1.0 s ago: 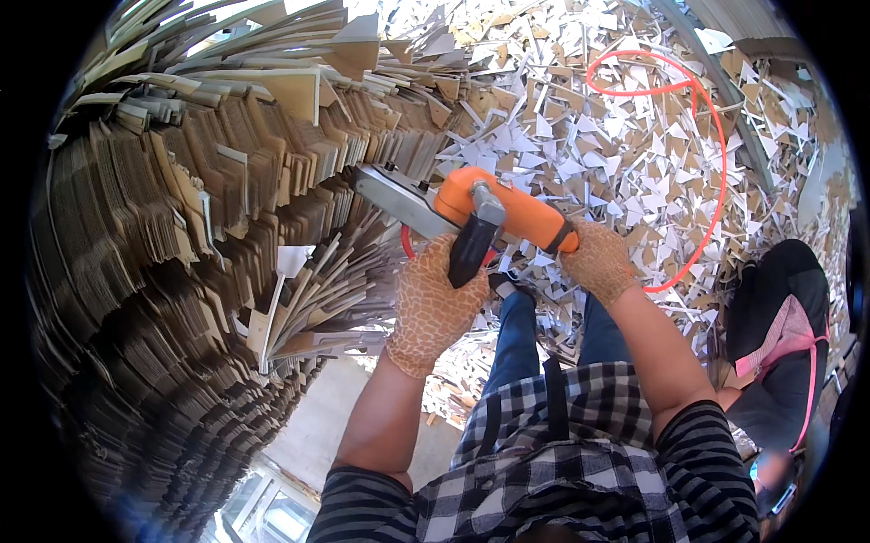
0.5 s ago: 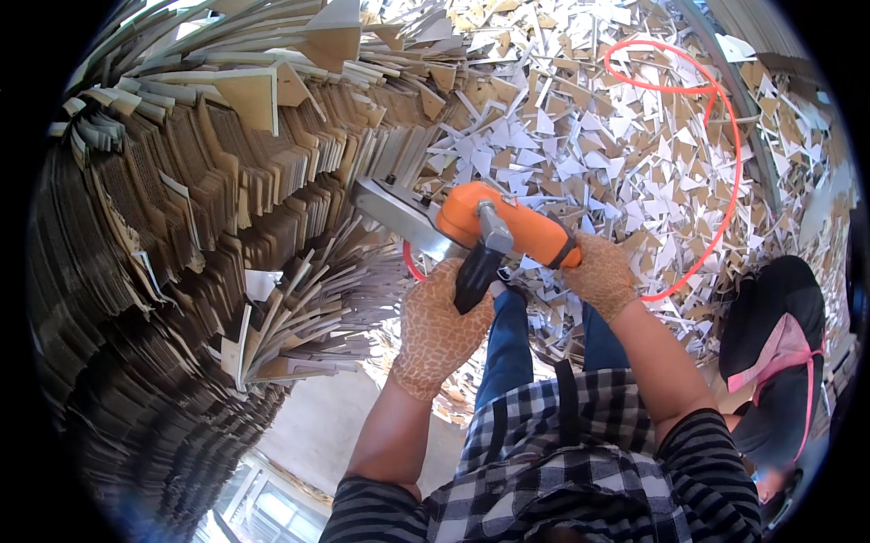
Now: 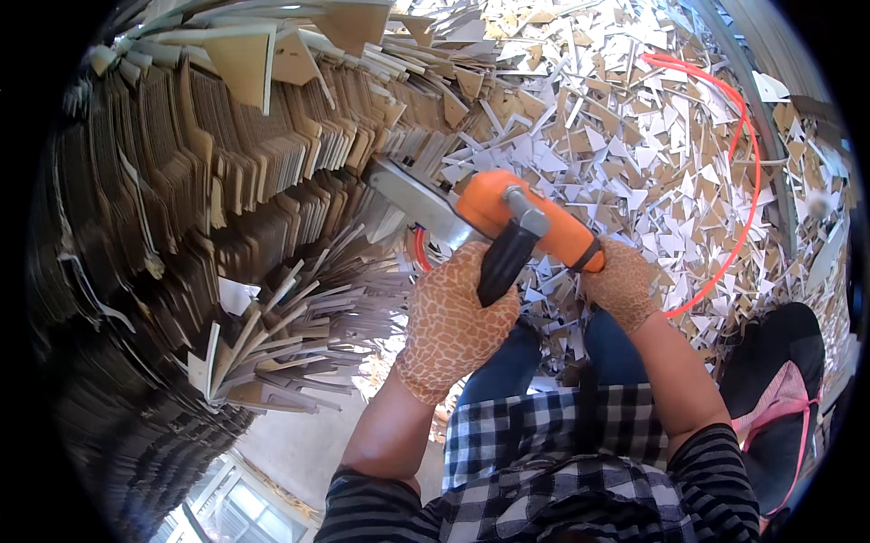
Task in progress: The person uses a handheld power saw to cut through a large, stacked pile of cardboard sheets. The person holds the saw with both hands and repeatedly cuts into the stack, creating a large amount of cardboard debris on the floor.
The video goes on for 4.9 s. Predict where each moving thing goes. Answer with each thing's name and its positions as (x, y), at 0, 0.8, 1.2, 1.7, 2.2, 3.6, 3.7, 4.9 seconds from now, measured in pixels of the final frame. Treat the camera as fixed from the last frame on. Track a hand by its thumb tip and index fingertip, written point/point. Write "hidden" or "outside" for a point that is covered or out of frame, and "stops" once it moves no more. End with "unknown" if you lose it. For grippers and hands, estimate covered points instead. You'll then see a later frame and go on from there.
orange handheld power saw: (503, 219) (506, 212) (514, 223) (521, 210) (506, 205) (520, 210) (517, 206) (510, 202)
left hand: (511, 290)/(488, 264) (518, 297)/(501, 263) (505, 297)/(506, 271) (517, 279)/(511, 240) (505, 276)/(502, 245) (512, 270)/(512, 244) (512, 272)/(511, 246) (503, 250)/(496, 229)
right hand: (584, 267)/(588, 253) (577, 249)/(585, 235) (577, 266)/(586, 248) (578, 258)/(586, 241) (572, 249)/(580, 238) (571, 252)/(579, 242) (571, 251)/(580, 242) (565, 253)/(569, 238)

